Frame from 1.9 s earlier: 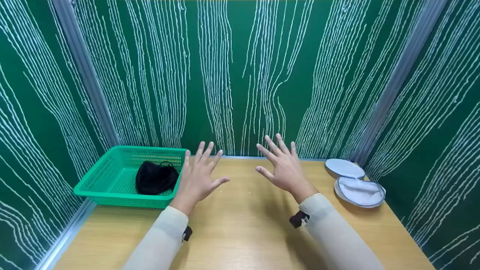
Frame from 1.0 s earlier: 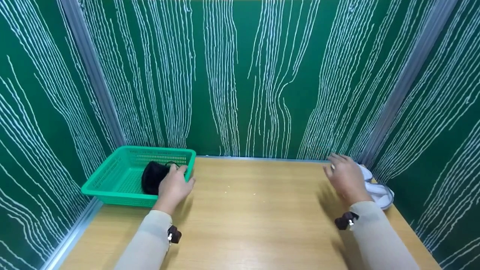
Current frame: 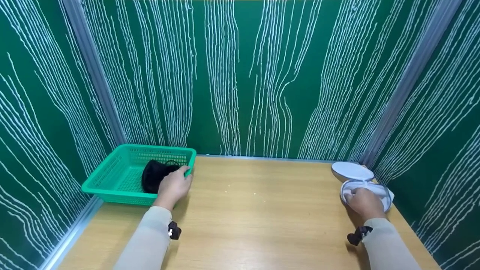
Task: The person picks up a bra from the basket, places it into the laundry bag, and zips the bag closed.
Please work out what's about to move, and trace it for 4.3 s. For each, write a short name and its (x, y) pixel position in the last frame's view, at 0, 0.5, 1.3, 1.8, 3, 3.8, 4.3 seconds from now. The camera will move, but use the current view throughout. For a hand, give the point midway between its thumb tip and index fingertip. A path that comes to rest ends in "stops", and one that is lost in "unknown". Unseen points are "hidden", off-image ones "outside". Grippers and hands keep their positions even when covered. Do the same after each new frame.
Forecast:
white mesh laundry bag: (365, 187) (363, 188) (345, 187) (331, 187) (281, 185) (267, 186) (255, 185)
right hand: (358, 194) (353, 198) (335, 200) (322, 197) (274, 195) (258, 196) (250, 197)

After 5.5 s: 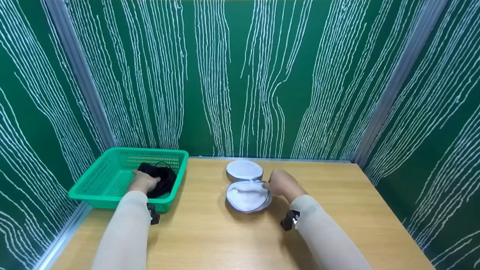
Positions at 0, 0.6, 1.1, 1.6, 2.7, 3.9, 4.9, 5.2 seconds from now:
white mesh laundry bag: (247, 192) (243, 191) (239, 191) (238, 190) (235, 194) (244, 194) (238, 194) (238, 194)
black bra: (159, 178) (158, 178) (158, 176) (163, 151) (224, 169) (239, 189) (232, 194) (232, 194)
left hand: (158, 172) (155, 182) (153, 173) (162, 143) (226, 161) (241, 197) (225, 186) (228, 189)
right hand: (276, 188) (271, 189) (267, 189) (266, 187) (260, 185) (263, 175) (260, 182) (254, 176)

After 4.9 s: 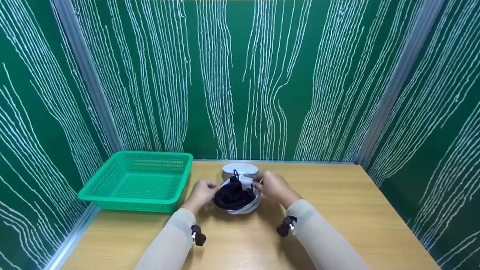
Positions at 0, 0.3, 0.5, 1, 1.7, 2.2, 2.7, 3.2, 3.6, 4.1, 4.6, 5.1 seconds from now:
black bra: (234, 195) (234, 195) (235, 197) (233, 198) (239, 195) (244, 193) stops
left hand: (229, 187) (231, 190) (233, 188) (235, 183) (231, 172) (228, 173) stops
right hand: (262, 183) (256, 177) (244, 184) (242, 196) (245, 191) (253, 161) (274, 159) (272, 167) (268, 172) (270, 165) (274, 159) (275, 153)

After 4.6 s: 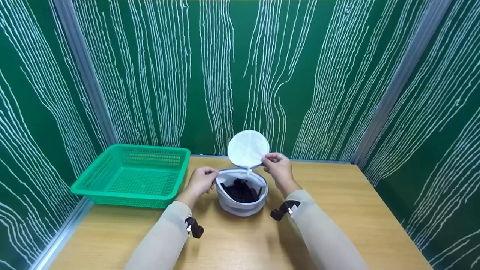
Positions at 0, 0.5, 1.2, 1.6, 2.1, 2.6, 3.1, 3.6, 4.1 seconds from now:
left hand: (228, 171) (228, 172) (228, 174) (227, 175) (230, 174) (232, 175) (231, 170) (240, 168) (242, 169)
right hand: (273, 157) (274, 151) (270, 162) (269, 172) (268, 175) (263, 170) (257, 172) stops

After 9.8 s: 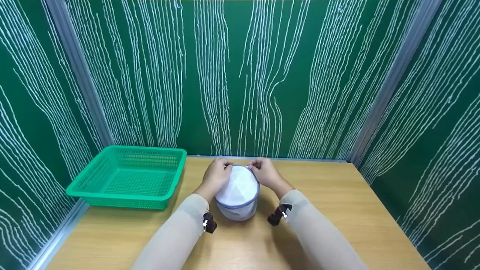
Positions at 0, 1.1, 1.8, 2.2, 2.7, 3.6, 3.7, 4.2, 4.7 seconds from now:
left hand: (241, 163) (235, 168) (230, 168) (237, 166) (245, 168) (240, 168) (238, 168) (230, 170) (236, 170)

